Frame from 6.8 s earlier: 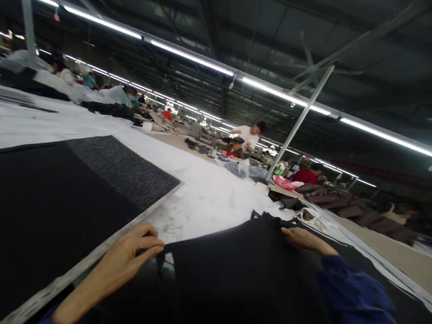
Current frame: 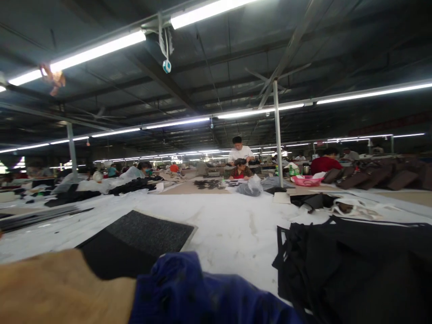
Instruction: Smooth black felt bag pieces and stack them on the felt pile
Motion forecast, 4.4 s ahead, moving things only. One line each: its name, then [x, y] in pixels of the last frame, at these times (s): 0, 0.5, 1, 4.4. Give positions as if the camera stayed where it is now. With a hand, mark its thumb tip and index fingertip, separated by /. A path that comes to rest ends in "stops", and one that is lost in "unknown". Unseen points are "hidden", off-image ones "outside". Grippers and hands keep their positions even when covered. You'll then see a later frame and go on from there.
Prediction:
black felt bag piece: hidden [221, 257] [302, 248] hidden

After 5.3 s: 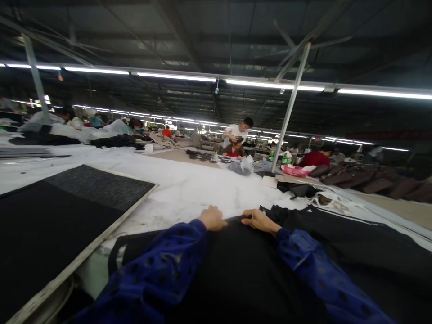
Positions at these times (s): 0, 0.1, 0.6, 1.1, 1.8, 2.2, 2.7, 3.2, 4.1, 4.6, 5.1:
black felt bag piece: [233, 274] [234, 276] [237, 284] [238, 284] [237, 288] [236, 287] [236, 282] [229, 286] [216, 286] [217, 285] [204, 284]
left hand: [226, 224]/[220, 221] [229, 222]/[225, 220] [230, 221]/[234, 223] [230, 221]/[234, 223] [231, 222]/[237, 225] [230, 222]/[236, 226] [229, 224]/[237, 225] [213, 225]/[217, 229] [193, 231]/[196, 235] [193, 231]/[197, 235] [166, 233]/[174, 237]
right hand: [243, 222]/[244, 223] [244, 221]/[244, 222] [249, 215]/[247, 217] [248, 217]/[244, 218] [245, 219]/[246, 222] [247, 220]/[246, 222] [249, 219]/[241, 221] [251, 226]/[237, 224] [235, 228]/[227, 228] [231, 228]/[211, 227] [219, 230]/[197, 229]

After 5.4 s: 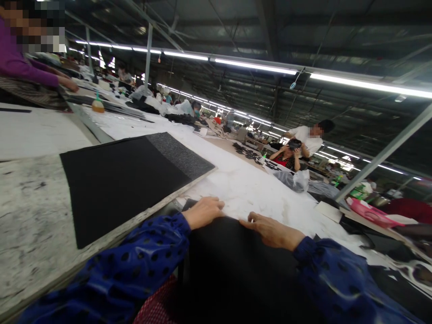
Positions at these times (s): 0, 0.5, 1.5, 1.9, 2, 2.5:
black felt bag piece: [243, 276] [235, 270] [218, 265] [213, 262] [212, 262] [208, 259]
left hand: [218, 213]/[223, 219] [199, 204]/[205, 211] [189, 199]/[191, 203] [186, 197]/[188, 197] [187, 197]/[187, 201] [183, 192]/[186, 194]
right hand: [265, 232]/[238, 222] [247, 224]/[223, 215] [214, 211]/[194, 205] [214, 210]/[192, 204] [215, 210]/[191, 203] [203, 205]/[184, 200]

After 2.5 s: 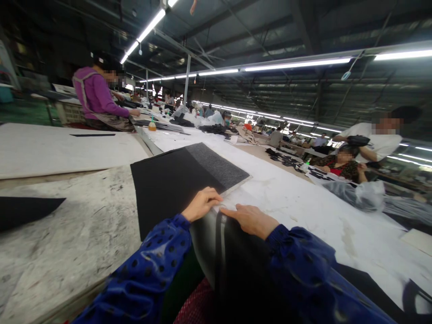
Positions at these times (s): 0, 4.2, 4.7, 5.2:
black felt bag piece: hidden [176, 210] [333, 246] [343, 285]
left hand: [220, 201]/[223, 203] [229, 209]/[236, 204] unknown
right hand: [240, 216]/[221, 209] [248, 158]/[239, 157] outside outside

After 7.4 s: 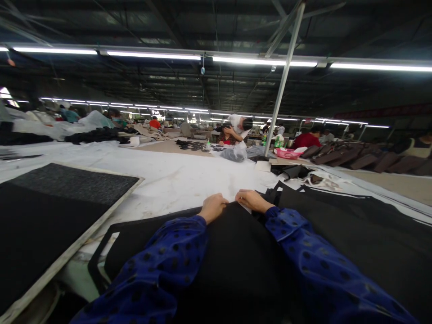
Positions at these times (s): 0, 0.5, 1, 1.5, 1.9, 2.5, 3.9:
black felt bag piece: [233, 265] [233, 271] [235, 265] [227, 268] [224, 269] [212, 270] [186, 273]
left hand: [225, 205]/[229, 205] [223, 206]/[230, 209] [222, 207]/[231, 207] [203, 209]/[209, 211] [203, 209]/[207, 213] [181, 213]/[188, 217] [136, 222]/[147, 225]
right hand: [240, 200]/[237, 202] [237, 203]/[238, 206] [245, 197]/[233, 198] [243, 205]/[231, 206] [239, 208]/[224, 208] [227, 210]/[210, 210] [192, 214]/[171, 219]

